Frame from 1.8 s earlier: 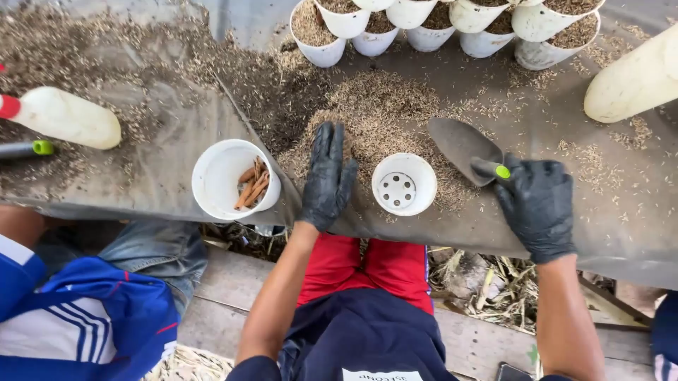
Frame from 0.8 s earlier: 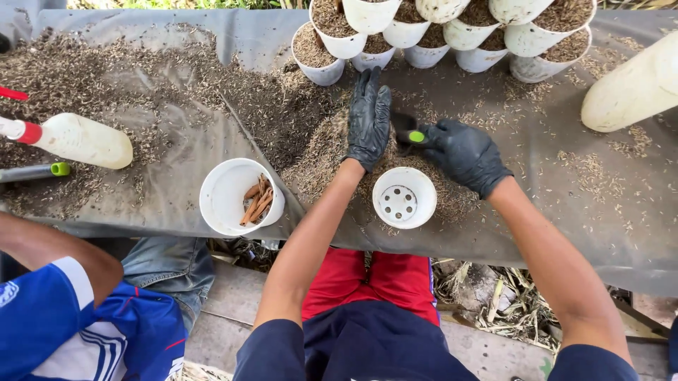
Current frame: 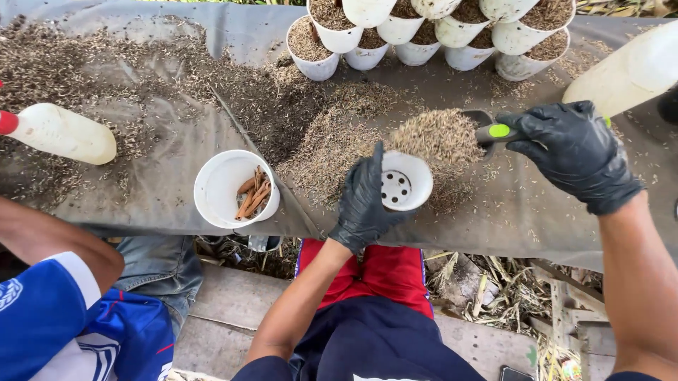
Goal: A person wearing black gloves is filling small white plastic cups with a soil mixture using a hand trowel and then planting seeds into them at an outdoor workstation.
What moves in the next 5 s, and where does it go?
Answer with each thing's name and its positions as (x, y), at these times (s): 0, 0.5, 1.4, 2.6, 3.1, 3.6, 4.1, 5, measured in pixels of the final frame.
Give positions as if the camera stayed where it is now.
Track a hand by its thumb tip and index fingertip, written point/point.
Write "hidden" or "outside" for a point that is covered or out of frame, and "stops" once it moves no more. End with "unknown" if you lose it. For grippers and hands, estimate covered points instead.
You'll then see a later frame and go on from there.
hand trowel with grey and green handle: (480, 134) (442, 115) (426, 152) (492, 123) (421, 94) (470, 115) (430, 110) (476, 129)
white plastic cup with drainage holes: (402, 182) (399, 163) (367, 178) (416, 192) stops
left hand: (409, 209)/(376, 146) (421, 183)/(363, 121) (391, 204)/(324, 136) (425, 233)/(392, 164) (373, 115)/(348, 80) (361, 138)/(335, 112) (357, 110)/(335, 86) (343, 191)/(345, 162)
right hand: (505, 139)/(495, 122) (473, 100)/(457, 100) (439, 147)/(437, 147) (497, 145)/(507, 130) (448, 110)/(436, 98) (473, 136)/(484, 117) (440, 132)/(447, 110) (485, 143)/(490, 128)

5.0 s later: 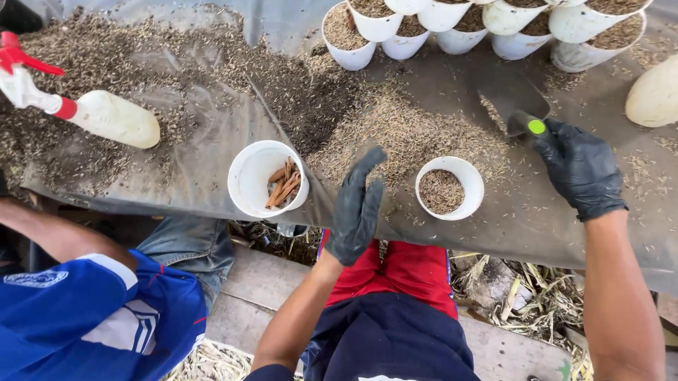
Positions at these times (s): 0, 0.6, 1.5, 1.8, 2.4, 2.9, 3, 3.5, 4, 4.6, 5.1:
left hand: (376, 182)/(379, 152) (387, 272)/(390, 272) (360, 249)/(345, 270) (358, 248)/(352, 254) (361, 304)/(360, 288) (373, 273)/(370, 269) (380, 280)/(376, 277) (351, 256)/(349, 255) (379, 258)/(383, 255) (348, 240)/(359, 254) (345, 235)/(360, 242)
right hand: (534, 137)/(541, 120) (550, 147)/(566, 130) (619, 252)/(586, 253) (557, 279)/(541, 277) (411, 322)/(395, 303) (479, 292)/(478, 285) (473, 281)/(471, 272) (432, 276)/(419, 272) (417, 263)/(422, 257) (401, 278)/(397, 263) (396, 302)/(381, 298)

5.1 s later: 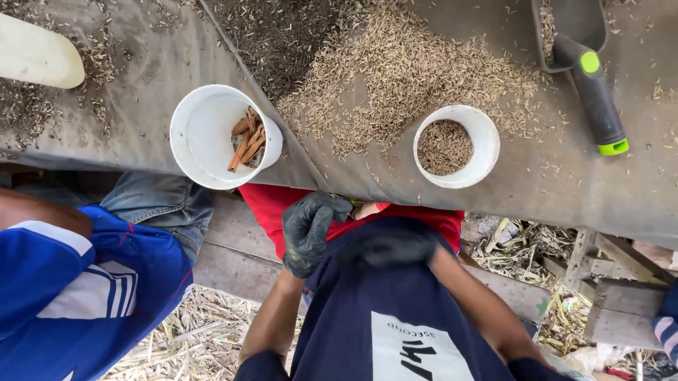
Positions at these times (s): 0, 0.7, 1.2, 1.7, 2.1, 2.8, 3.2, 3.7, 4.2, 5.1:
hand trowel with grey and green handle: (579, 56) (579, 56) (528, 68) (508, 72) (558, 95) (573, 71) (574, 36) (629, 106) (519, 52) (590, 97)
white plastic cup with drainage holes: (456, 147) (456, 147) (456, 147) (456, 147) (462, 145) (448, 78) (454, 74) (390, 134) (441, 164) (462, 155)
left hand: (329, 202)/(347, 209) (402, 172)/(388, 112) (423, 65)/(398, 17) (419, 63)/outside (469, 178)/(453, 94) (474, 108)/(433, 11) (476, 109)/(436, 5) (416, 170)/(361, 84) (457, 206)/(428, 123) (405, 8)/outside
right hand: (387, 256)/(371, 251) (587, 153)/(639, 122) (556, 114)/(574, 81) (551, 126)/(564, 95) (613, 144)/(626, 111) outside outside (654, 168)/outside (540, 115)/(560, 81) outside

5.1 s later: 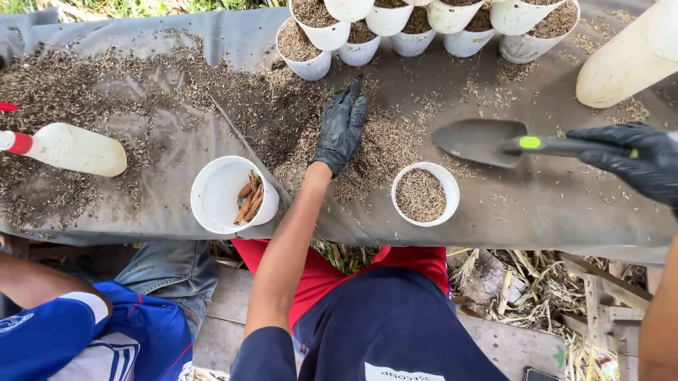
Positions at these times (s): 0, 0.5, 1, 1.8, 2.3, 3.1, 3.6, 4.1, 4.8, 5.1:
hand trowel with grey and green handle: (512, 145) (479, 109) (475, 123) (533, 164) (560, 177) (239, 137) (240, 116) (342, 158) (284, 175) (365, 176)
white plastic cup with drainage holes: (425, 195) (425, 195) (425, 195) (425, 195) (448, 187) (481, 171) stops
white plastic cup containing brown sticks: (234, 196) (234, 196) (238, 196) (199, 204) (198, 200) (203, 197) (201, 197) (201, 199) stops
left hand: (361, 101)/(359, 81) (349, 155)/(338, 115) (273, 200)/(204, 164) (242, 213)/(160, 178) (454, 223)/(440, 151) (226, 208)/(168, 185) (228, 205)/(190, 185) (236, 206)/(200, 188) (276, 209)/(260, 181) (285, 194)/(271, 161)
right hand: (583, 158)/(573, 132) (540, 136)/(541, 106) (536, 163)/(542, 141) (569, 216)/(580, 200) (588, 232)/(596, 224) (265, 176)/(257, 136) (250, 165)/(250, 127) (363, 200)/(362, 165) (317, 212)/(308, 182) (388, 222)/(388, 190)

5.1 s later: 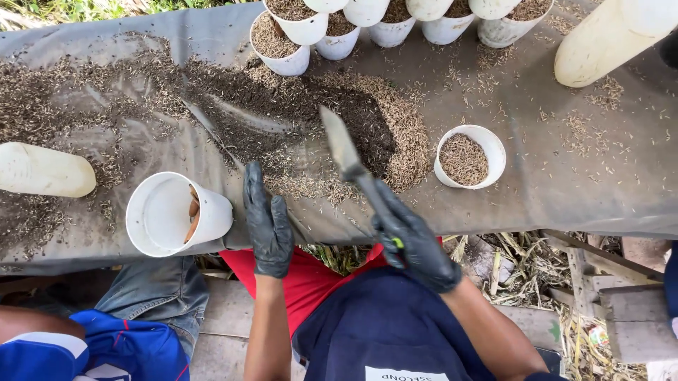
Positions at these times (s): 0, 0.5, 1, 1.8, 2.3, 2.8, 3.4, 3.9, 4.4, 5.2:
hand trowel with grey and green handle: (354, 170) (394, 169) (409, 194) (406, 215) (423, 197) (450, 183) (456, 168) (466, 156) (482, 175) (463, 163)
white plastic cup with drainage holes: (469, 157) (469, 157) (469, 157) (469, 157) (469, 157) (486, 149) (524, 147) stops
left hand: (272, 197)/(254, 164) (327, 155)/(307, 124) (204, 36)/(231, 40) (249, 68)/(280, 75) (361, 97)/(367, 69) (278, 109)/(254, 96) (366, 95)/(355, 68) (358, 101)/(355, 83) (406, 79)/(416, 68) (375, 232)/(370, 216)
right hand: (381, 216)/(378, 183) (425, 223)/(419, 184) (442, 251)/(438, 209) (442, 268)/(437, 228) (454, 258)/(452, 219) (469, 240)/(475, 202) (483, 217)/(482, 182) (490, 209)/(495, 173) (494, 237)/(508, 201) (480, 223)/(489, 191)

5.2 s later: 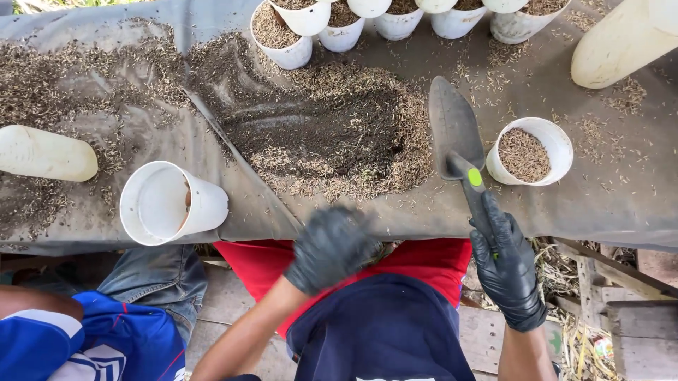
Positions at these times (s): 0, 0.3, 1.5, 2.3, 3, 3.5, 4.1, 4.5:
hand trowel with grey and green handle: (464, 167) (451, 167) (239, 163) (242, 186) (283, 187) (201, 149) (202, 114) (288, 167)
white plastic cup containing brown sticks: (172, 203) (172, 203) (172, 203) (172, 203) (174, 190) outside hidden hidden
left hand: (370, 234)/(365, 217) (240, 42)/(222, 35) (230, 193)/(237, 159) (264, 219)/(239, 200) (295, 245)/(284, 224) (207, 176)/(194, 147) (199, 128)/(209, 123) (292, 191)/(279, 160)
right hand: (478, 231)/(488, 199) (469, 232)/(475, 202) (283, 208)/(276, 178) (337, 231)/(329, 225) (261, 218)/(240, 208) outside unknown

